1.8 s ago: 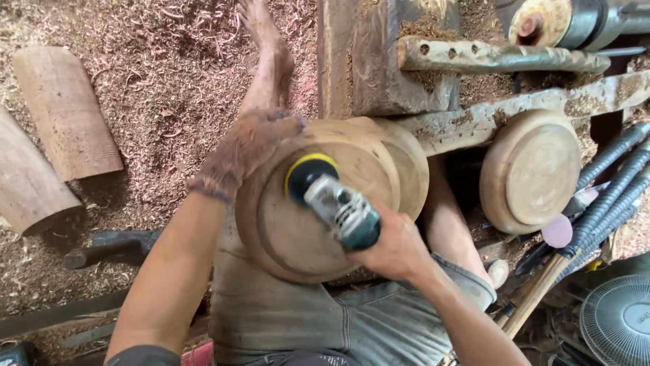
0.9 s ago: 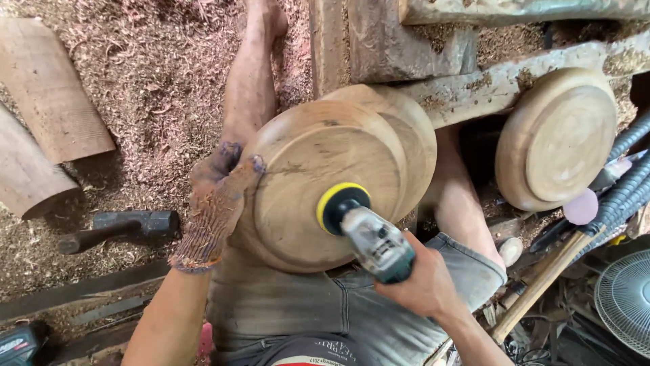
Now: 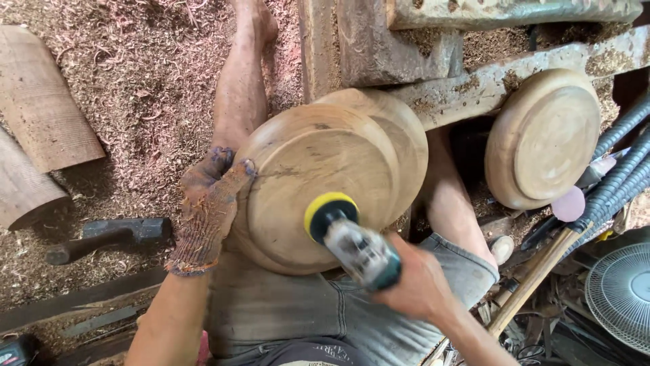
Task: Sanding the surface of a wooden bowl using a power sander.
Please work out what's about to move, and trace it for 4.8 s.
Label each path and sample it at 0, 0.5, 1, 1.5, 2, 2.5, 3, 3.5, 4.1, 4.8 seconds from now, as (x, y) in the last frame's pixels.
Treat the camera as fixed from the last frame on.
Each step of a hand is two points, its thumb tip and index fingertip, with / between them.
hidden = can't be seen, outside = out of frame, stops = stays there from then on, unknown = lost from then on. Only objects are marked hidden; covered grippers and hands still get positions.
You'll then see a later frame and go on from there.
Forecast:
teal power sander with yellow pad: (357, 250) (335, 239) (323, 252) (350, 232) (357, 243) (364, 241) (386, 267) (370, 257) (365, 258) (347, 206)
left hand: (247, 168)/(242, 163) (248, 167)/(249, 159) (252, 165)/(252, 164) (241, 167)/(239, 163) (244, 172)/(243, 175) (245, 177)/(235, 175) (290, 133)/(287, 131) (254, 183)/(251, 185) stops
right hand: (375, 294)/(378, 252) (352, 279)/(359, 242) (346, 291)/(349, 250) (365, 277)/(365, 231) (364, 285)/(378, 246) (379, 286)/(377, 240) (392, 314)/(400, 271) (376, 300)/(385, 262) (377, 302)/(379, 261) (344, 254)/(367, 217)

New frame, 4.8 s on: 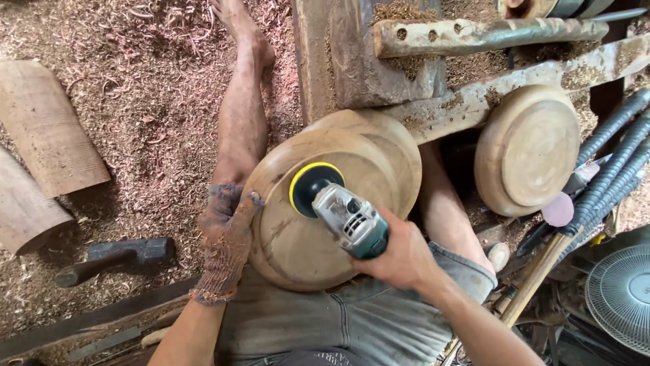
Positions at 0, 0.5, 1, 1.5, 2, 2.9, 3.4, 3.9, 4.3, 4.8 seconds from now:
teal power sander with yellow pad: (347, 218) (335, 223) (372, 275) (370, 284) (384, 266) (365, 248) (368, 245) (458, 287) (454, 299) (451, 300)
light wooden bowl with dark streaks: (320, 208) (320, 207) (323, 209) (331, 213) (328, 203) (328, 215) (336, 207) (338, 190) (322, 198) (335, 198)
left hand: (255, 199)/(255, 197) (255, 196)/(256, 189) (306, 158)/(297, 157) (257, 190)/(260, 190) (256, 186)/(260, 179) (296, 174)/(298, 158) (272, 196)/(273, 183) (272, 241)/(238, 206) (271, 243)/(250, 195) (267, 250)/(255, 189)
right hand: (345, 264)/(366, 227) (348, 268)/(354, 232) (377, 317)/(386, 276) (386, 328)/(384, 280) (391, 311)/(389, 261) (370, 291)/(377, 245) (367, 292)/(383, 250) (442, 330)/(462, 301) (433, 333)/(454, 298) (429, 333)/(448, 303)

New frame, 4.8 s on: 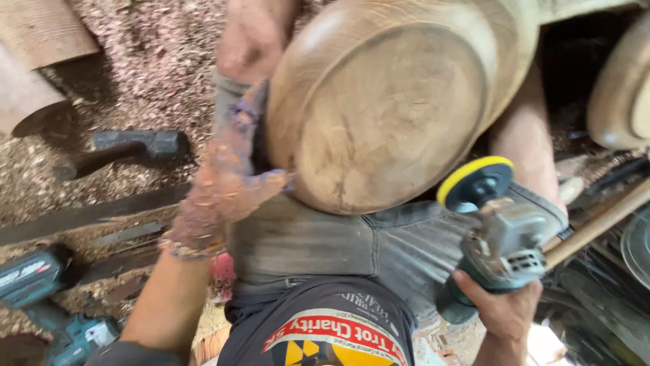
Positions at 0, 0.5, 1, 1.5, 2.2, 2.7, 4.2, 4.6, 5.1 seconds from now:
teal power sander with yellow pad: (498, 246) (447, 188) (438, 179) (442, 168) (493, 193) (427, 205) (405, 197) (407, 212) (437, 224)
light wooden bowl with dark streaks: (384, 110) (367, 111) (366, 119) (366, 122) (352, 114) (353, 108) (346, 113) (349, 112) (371, 121)
left hand: (285, 176)/(269, 89) (269, 120)/(274, 107) (272, 121)/(276, 102) (275, 123)/(273, 104) (256, 85)/(246, 61) (257, 85)/(254, 61) (241, 82)/(238, 59) (243, 83)/(237, 55) (360, 50)/outside
right hand: (464, 277)/(492, 249) (414, 233)/(455, 203) (420, 229)/(457, 198) (426, 219)/(465, 193) (475, 235)/(507, 200) (420, 251)/(446, 203) (413, 249)/(435, 204) (413, 264)/(428, 218) (431, 275)/(442, 234)

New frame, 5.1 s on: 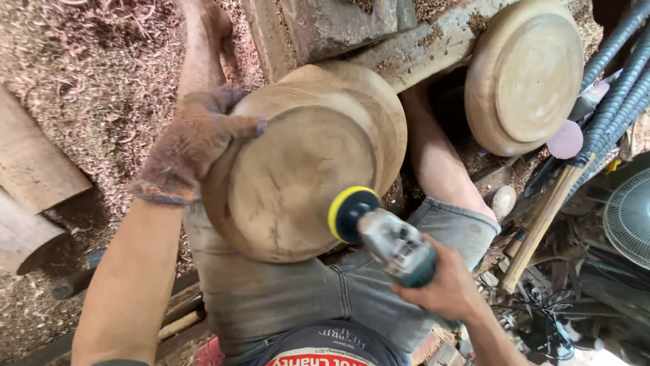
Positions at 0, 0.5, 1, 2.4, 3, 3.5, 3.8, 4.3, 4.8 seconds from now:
teal power sander with yellow pad: (394, 244) (391, 236) (366, 196) (441, 223) (354, 206) (346, 215) (353, 222) (452, 203) (521, 276)
light wooden bowl with dark streaks: (295, 173) (297, 179) (291, 173) (261, 167) (271, 177) (273, 180) (269, 183) (291, 173) (420, 84)
left hand: (265, 131)/(253, 94) (231, 172)/(227, 153) (223, 179)/(222, 154) (195, 234)/(201, 234) (200, 190)/(196, 167) (203, 190)/(198, 166) (192, 193)/(194, 173) (230, 195)/(223, 185) (344, 130)/(349, 89)
right hand: (400, 291)/(402, 252) (383, 279)/(398, 244) (357, 240)/(378, 210) (420, 268)/(438, 232) (348, 253)/(367, 218) (345, 263)/(364, 225) (351, 267)/(370, 228) (422, 250)/(445, 205) (521, 298)/(495, 257)

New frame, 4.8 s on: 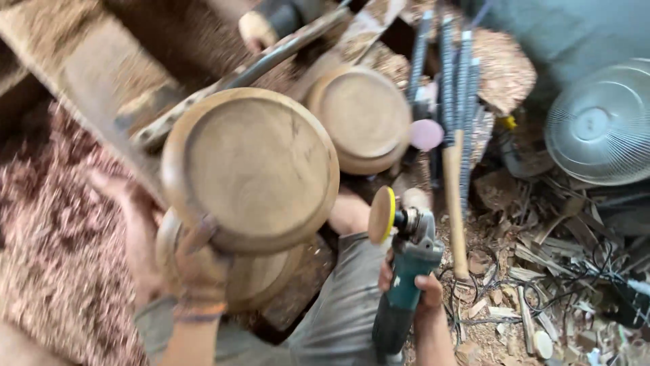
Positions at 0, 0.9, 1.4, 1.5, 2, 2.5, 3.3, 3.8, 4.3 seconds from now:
teal power sander with yellow pad: (408, 262) (399, 290) (386, 288) (374, 286) (250, 307) (278, 302) (252, 319) (246, 333) (270, 315)
light wooden bowl with dark streaks: (252, 169) (336, 118) stops
brown wooden bowl: (244, 270) (201, 280) (188, 341) (179, 334) (176, 319) (167, 319) (157, 312) (170, 308) (178, 307)
left hand: (212, 229)/(208, 198) (178, 275)/(157, 281) (119, 353)/(115, 341) (104, 347)/(105, 335) (113, 331)/(118, 321) (117, 327)/(118, 325) (108, 329)/(110, 323) (120, 326)/(119, 320) (125, 320)/(115, 317)
right hand: (414, 282)/(386, 258) (415, 298)/(382, 286) (392, 304)/(368, 284) (375, 317)/(364, 284) (265, 347)/(271, 299) (296, 337)/(290, 296) (276, 349)/(270, 313) (272, 358)/(262, 320) (287, 353)/(285, 308)

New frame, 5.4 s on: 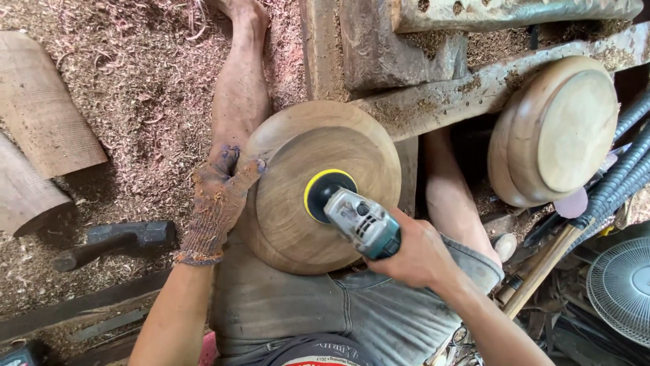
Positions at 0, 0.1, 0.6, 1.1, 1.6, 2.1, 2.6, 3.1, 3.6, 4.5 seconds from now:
teal power sander with yellow pad: (360, 220) (374, 227) (390, 219) (393, 211) (385, 235) (368, 239) (373, 210) (459, 287) (395, 257) (344, 234)
left hand: (260, 170)/(238, 154) (260, 171)/(239, 154) (256, 170)/(237, 153) (261, 172)/(249, 165) (261, 170)/(254, 167) (261, 170)/(251, 168) (264, 167)/(256, 164) (294, 137)/(282, 125) (266, 136)/(265, 138) (266, 166)/(258, 156)
right hand: (362, 263)/(379, 230) (376, 268)/(391, 235) (384, 258)/(403, 227) (385, 251)/(402, 220) (387, 276)/(402, 242) (386, 281)/(385, 243) (381, 253)/(392, 211) (439, 326)/(461, 300) (392, 299)/(405, 261) (360, 280)/(366, 241)

